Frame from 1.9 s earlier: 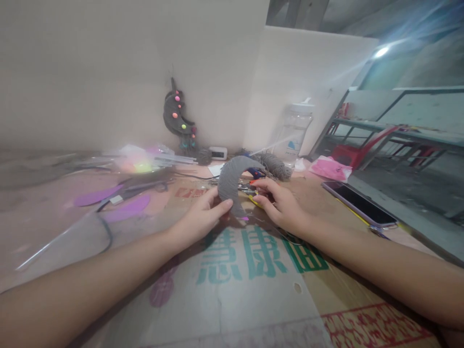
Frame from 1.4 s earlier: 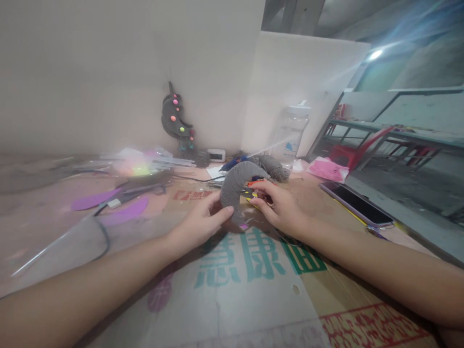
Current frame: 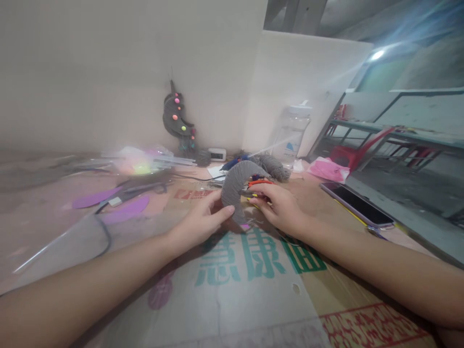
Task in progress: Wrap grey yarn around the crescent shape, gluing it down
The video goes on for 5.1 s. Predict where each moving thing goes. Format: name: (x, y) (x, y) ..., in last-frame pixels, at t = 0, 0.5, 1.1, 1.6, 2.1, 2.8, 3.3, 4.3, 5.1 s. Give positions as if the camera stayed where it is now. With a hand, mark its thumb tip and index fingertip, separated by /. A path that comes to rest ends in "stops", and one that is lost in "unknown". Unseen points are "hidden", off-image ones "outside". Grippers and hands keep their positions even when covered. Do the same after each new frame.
grey yarn-wrapped crescent: (233, 181) (234, 181) (226, 174) (217, 169) (218, 167) (218, 168) (218, 167) (221, 170) (221, 171)
yellow-handled scissors: (254, 195) (253, 195) (252, 196) (250, 200) (250, 203) (249, 203) (250, 204) (250, 205) (250, 200)
left hand: (244, 207)/(245, 196) (245, 208)/(246, 196) (235, 201)/(233, 195) (226, 192)/(226, 193) (227, 194)/(227, 191) (227, 195)/(228, 192) (228, 195)/(228, 192) stops
right hand: (254, 198)/(247, 192) (253, 198)/(247, 194) (253, 199)/(248, 190) (252, 203)/(246, 196) (250, 206)/(244, 201) (249, 205)/(245, 203) (250, 207)/(244, 203) (249, 209)/(240, 201) (251, 203)/(245, 198)

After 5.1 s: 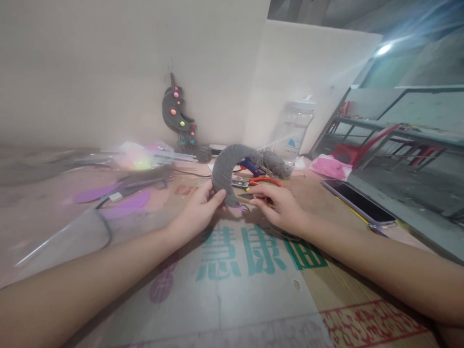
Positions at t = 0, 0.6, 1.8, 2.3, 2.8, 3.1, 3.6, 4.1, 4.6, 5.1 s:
grey yarn-wrapped crescent: (223, 167) (221, 166) (208, 159) (218, 174) (202, 174) (200, 172) stops
yellow-handled scissors: (252, 196) (250, 186) (263, 197) (257, 196) stops
blue hot glue gun: (247, 164) (247, 164) (247, 164) (247, 164) (247, 164) (247, 164) (247, 164) (243, 151) (257, 160) (256, 199)
left hand: (232, 191)/(232, 188) (227, 187)/(226, 190) (228, 185)/(219, 184) (238, 199)/(228, 188) (223, 183)/(225, 206) (223, 180)/(218, 199) (221, 179)/(217, 196) (219, 178)/(216, 194) stops
right hand: (253, 199)/(246, 195) (242, 189)/(232, 175) (265, 193)/(262, 189) (241, 206)/(250, 209) (236, 219)/(244, 220) (238, 257)/(241, 240) (255, 169)/(255, 162) (238, 164)/(243, 163) (261, 177)/(263, 180) (259, 204)/(262, 210)

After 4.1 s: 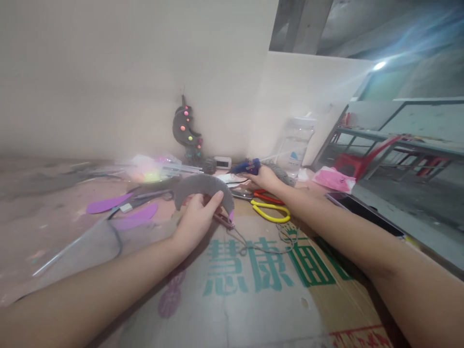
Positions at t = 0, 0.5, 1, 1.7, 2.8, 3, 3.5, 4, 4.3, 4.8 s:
blue hot glue gun: (248, 167) (268, 183) (266, 215) (265, 216) (270, 213) (271, 212) (271, 209) (272, 200) (273, 184) (244, 166)
right hand: (242, 176)/(247, 175) (265, 190)/(267, 193) (263, 218)/(266, 223) (262, 220)/(261, 210) (264, 218)/(263, 212) (262, 217)/(261, 204) (263, 215)/(265, 213) (265, 206)/(269, 212) (267, 189)/(264, 195) (242, 173)/(244, 173)

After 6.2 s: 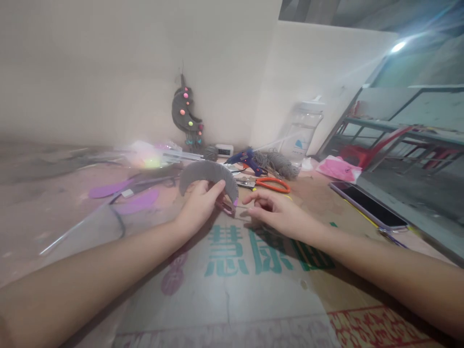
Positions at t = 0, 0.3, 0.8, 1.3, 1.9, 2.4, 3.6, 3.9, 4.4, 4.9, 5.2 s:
grey yarn-wrapped crescent: (210, 171) (213, 174) (219, 177) (226, 179) (234, 172) (235, 174) (234, 176) (234, 177) (235, 183) (215, 166) (217, 166)
left hand: (229, 181)/(229, 198) (231, 185)/(224, 197) (233, 190)/(230, 201) (240, 195)/(234, 208) (247, 215)/(252, 197) (244, 215)/(248, 200) (246, 213)/(246, 200) (247, 210)/(243, 200) (243, 195)/(237, 211) (227, 182)/(220, 195) (226, 183)/(222, 197)
right hand: (248, 211)/(246, 208) (250, 204)/(250, 210) (249, 204)/(250, 210) (246, 202)/(248, 210) (251, 194)/(254, 203) (250, 196)/(250, 203) (251, 195)/(252, 202) (249, 197)/(251, 204) (250, 195)/(254, 203) (256, 189)/(257, 188) (245, 211)/(232, 210)

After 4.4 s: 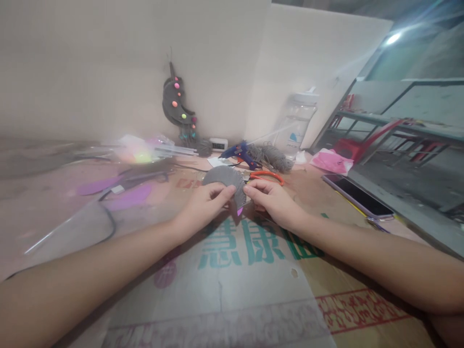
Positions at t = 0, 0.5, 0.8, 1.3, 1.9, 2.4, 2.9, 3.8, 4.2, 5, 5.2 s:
grey yarn-wrapped crescent: (228, 176) (206, 160) (209, 159) (211, 160) (211, 159) (212, 161) (210, 160) (213, 163) (210, 162) (214, 163) (215, 164)
small pink metal snips: (222, 201) (222, 201) (222, 201) (236, 200) (245, 196) (242, 201) stops
left hand: (235, 188)/(230, 204) (219, 175)/(212, 189) (219, 177)/(214, 191) (221, 178)/(215, 191) (224, 178)/(219, 191) (224, 179)/(219, 192) (222, 179)/(217, 190) (225, 181)/(219, 192) (222, 179)/(215, 191) (225, 181)/(218, 193) (225, 181)/(217, 193)
right hand: (242, 188)/(247, 196) (250, 182)/(250, 181) (238, 204)/(225, 203) (240, 201)/(243, 197) (253, 202)/(245, 198) (250, 198)/(253, 212) (250, 198)/(261, 212) (247, 198)/(257, 212) stops

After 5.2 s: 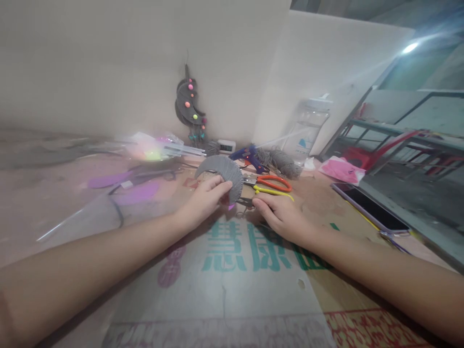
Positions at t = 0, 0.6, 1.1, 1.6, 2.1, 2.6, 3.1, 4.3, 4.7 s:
grey yarn-wrapped crescent: (224, 165) (221, 164) (222, 165) (222, 165) (221, 165) (223, 164) (229, 168) (237, 173) (247, 165)
small pink metal snips: (248, 203) (248, 200) (246, 199) (246, 199) (254, 182) hidden hidden hidden hidden
left hand: (233, 184)/(224, 195) (231, 181)/(223, 194) (231, 182)/(225, 194) (232, 182)/(225, 195) (232, 181)/(223, 193) (235, 183)/(227, 194) (240, 188)/(231, 198) (247, 198)/(237, 207) (248, 210)/(241, 214)
right hand: (253, 200)/(261, 215) (255, 203)/(244, 191) (255, 201)/(247, 195) (255, 202)/(245, 198) (264, 184)/(257, 177) (259, 191)/(251, 187) (248, 204)/(249, 211) (249, 200)/(255, 210) (255, 191)/(256, 201)

